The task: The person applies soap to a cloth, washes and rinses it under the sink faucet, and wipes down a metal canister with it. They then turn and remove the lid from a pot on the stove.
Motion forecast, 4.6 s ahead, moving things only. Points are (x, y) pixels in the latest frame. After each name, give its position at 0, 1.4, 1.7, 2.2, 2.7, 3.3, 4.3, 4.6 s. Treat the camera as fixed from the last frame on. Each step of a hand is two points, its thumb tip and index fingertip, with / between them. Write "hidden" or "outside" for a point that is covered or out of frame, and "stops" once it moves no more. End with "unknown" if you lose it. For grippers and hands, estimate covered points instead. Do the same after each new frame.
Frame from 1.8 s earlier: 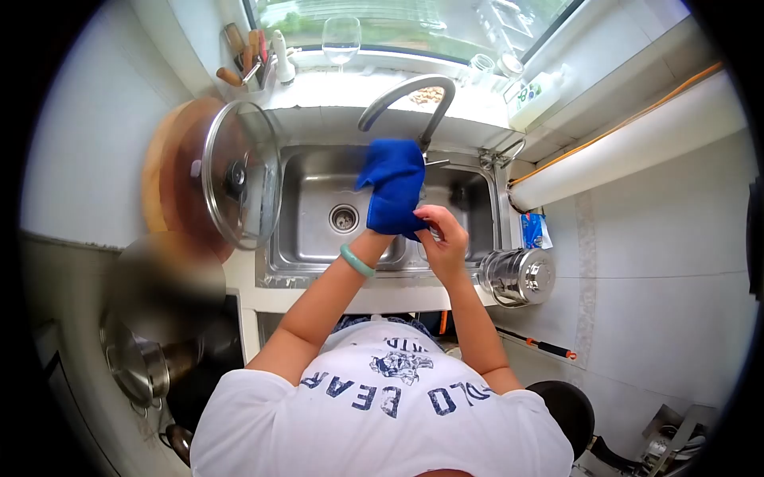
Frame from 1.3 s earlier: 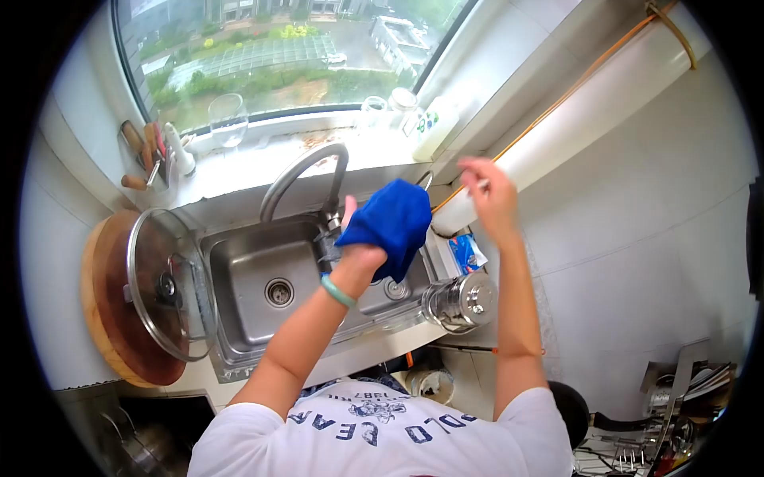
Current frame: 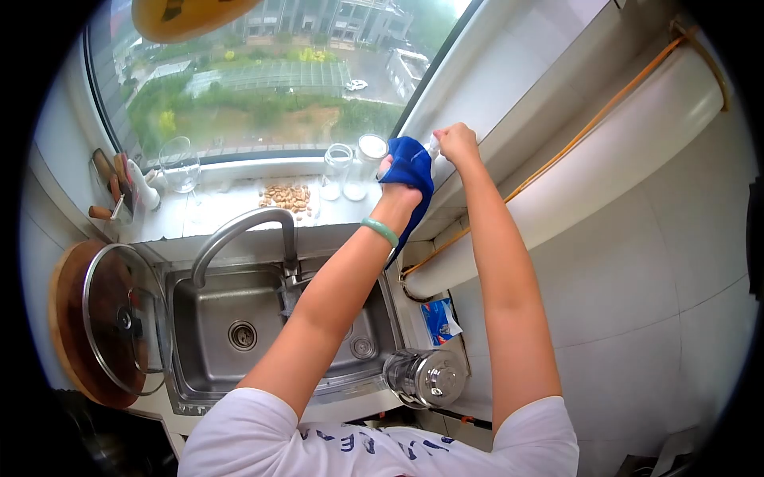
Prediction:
blue cloth: (409, 176) (209, 335) (216, 314) (204, 321) (223, 352) (228, 359) stops
left hand: (399, 148)/(407, 142) (196, 318)/(206, 304) (196, 302)/(206, 293) (188, 303)/(201, 291) (205, 337)/(216, 336) (218, 344)/(237, 339) (218, 348)/(234, 353) (234, 344)/(240, 347)
right hand: (434, 133)/(437, 135) (310, 280)/(313, 276) (312, 288)/(313, 289) (315, 275)/(313, 276) (225, 323)/(229, 333) (221, 342)/(230, 347) (226, 356)/(233, 358) (224, 350)/(232, 350)

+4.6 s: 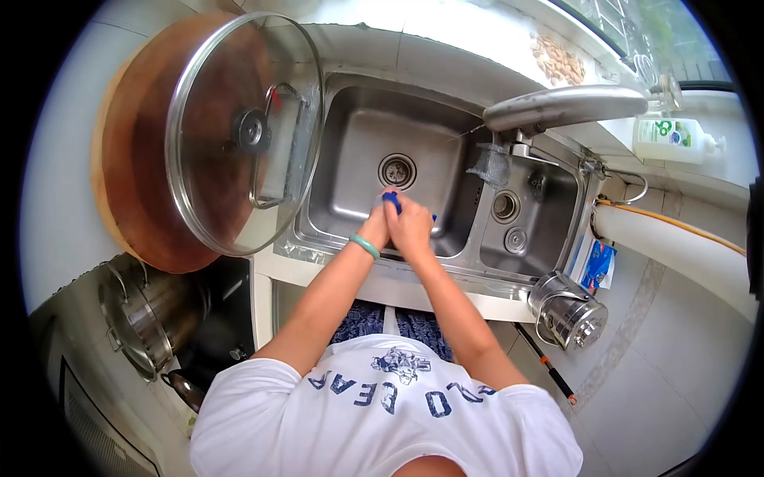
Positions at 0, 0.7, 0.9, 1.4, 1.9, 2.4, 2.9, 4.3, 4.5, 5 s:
blue cloth: (393, 202) (409, 200) (406, 194) (416, 205) (420, 202) (417, 213) (411, 208) (393, 208) (416, 217) (412, 211)
left hand: (399, 187)/(408, 193) (405, 182)/(408, 189) (404, 184)/(407, 190) (378, 183)/(407, 186) (408, 192)/(419, 199) (407, 189)/(423, 196) (401, 179)/(410, 193) (406, 198)/(410, 207) (408, 202)/(422, 209) (418, 193)/(427, 197)
right hand: (392, 195)/(399, 196) (404, 181)/(409, 191) (401, 189)/(407, 199) (442, 188)/(437, 185) (413, 187)/(419, 205) (430, 181)/(429, 180) (422, 196)/(429, 207) (402, 200)/(410, 210) (403, 196)/(411, 212) (409, 192)/(413, 203)

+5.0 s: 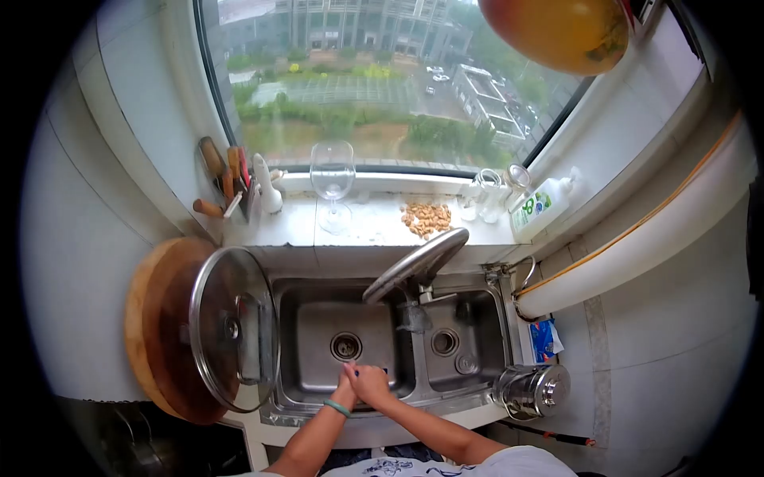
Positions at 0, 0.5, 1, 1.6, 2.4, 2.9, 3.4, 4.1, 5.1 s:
blue cloth: (362, 372) (357, 372) (361, 368) (369, 387) (363, 371) (371, 376) (348, 351) (333, 351) (336, 355)
left hand: (362, 358)/(370, 359) (350, 357)/(364, 362) (337, 346)/(352, 350) (353, 356)/(365, 360) (344, 353)/(364, 362) (363, 356)/(372, 359) (349, 359)/(351, 352) (323, 353)/(320, 353) (327, 330)/(333, 335)
right hand: (352, 359)/(360, 366) (347, 357)/(354, 364) (379, 332)/(371, 349) (354, 351)/(362, 362) (351, 368)/(360, 373) (377, 347)/(384, 351) (446, 306)/(444, 304) (341, 345)/(337, 333) (319, 326)/(325, 331)

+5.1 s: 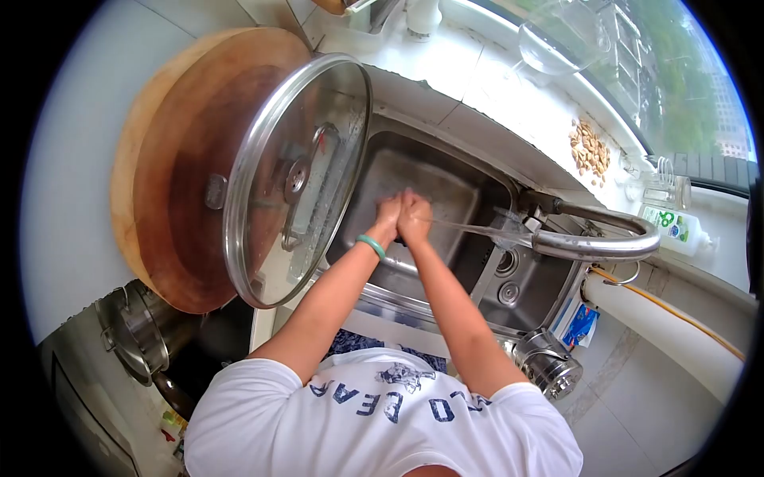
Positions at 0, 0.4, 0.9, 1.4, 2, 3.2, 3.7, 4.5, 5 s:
blue cloth: (405, 232) (405, 233) (403, 210) (408, 203) (408, 202) (411, 201) (405, 210) (388, 222) (396, 215)
left hand: (404, 194)/(409, 202) (407, 193)/(410, 198) (387, 188)/(389, 193) (398, 190)/(414, 199) (399, 189)/(406, 199) (401, 195)/(409, 199) (389, 188)/(397, 198) (379, 215)/(378, 212) (375, 200)/(379, 204)
right hand: (404, 192)/(406, 198) (406, 191)/(408, 198) (405, 198)/(402, 197) (398, 193)/(410, 196) (401, 205)/(404, 207) (398, 196)/(411, 197) (418, 191)/(420, 198) (410, 215)/(412, 195) (406, 214)/(407, 205)

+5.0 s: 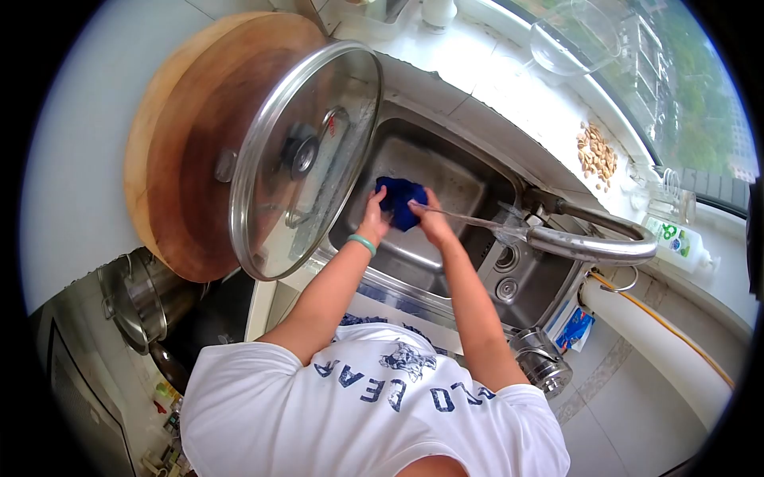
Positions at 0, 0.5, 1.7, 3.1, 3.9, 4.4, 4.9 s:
left hand: (382, 185)/(385, 189) (410, 187)/(414, 190) (386, 182)/(380, 183) (400, 189)/(404, 191) (400, 181)/(418, 196) (403, 181)/(415, 188) (404, 194)/(414, 195)
right hand: (411, 201)/(412, 192) (406, 179)/(416, 177) (412, 199)/(423, 189) (421, 180)/(426, 185) (398, 222)/(398, 213) (400, 198)/(412, 199) (402, 207)/(409, 196)

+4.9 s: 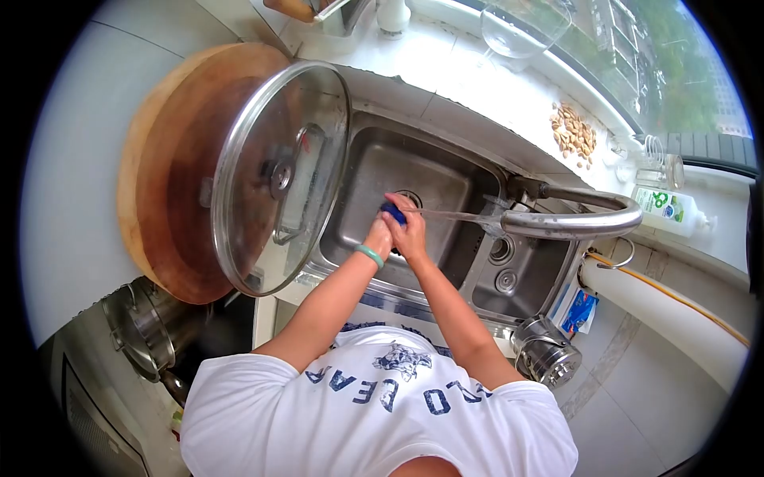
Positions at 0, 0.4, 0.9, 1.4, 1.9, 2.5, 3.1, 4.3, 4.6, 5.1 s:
blue cloth: (394, 213) (403, 197) (392, 207) (393, 199) (403, 219) (401, 207) (390, 211) (400, 217) (402, 210) (393, 204)
left hand: (389, 200)/(399, 199) (388, 192)/(398, 199) (375, 184)/(384, 188) (385, 189)/(398, 194) (398, 192)/(404, 199) (365, 189)/(362, 190) (381, 196)/(387, 190) (393, 212)/(374, 207) (386, 212)/(378, 211) (352, 203)/(353, 203)
right hand: (385, 212)/(390, 200) (399, 183)/(400, 194) (410, 186)/(401, 190) (382, 194)/(395, 192) (406, 189)/(412, 189) (427, 213)/(429, 204) (405, 200)/(416, 192) (411, 204)/(408, 201) (423, 200)/(426, 193) (437, 205)/(429, 193)

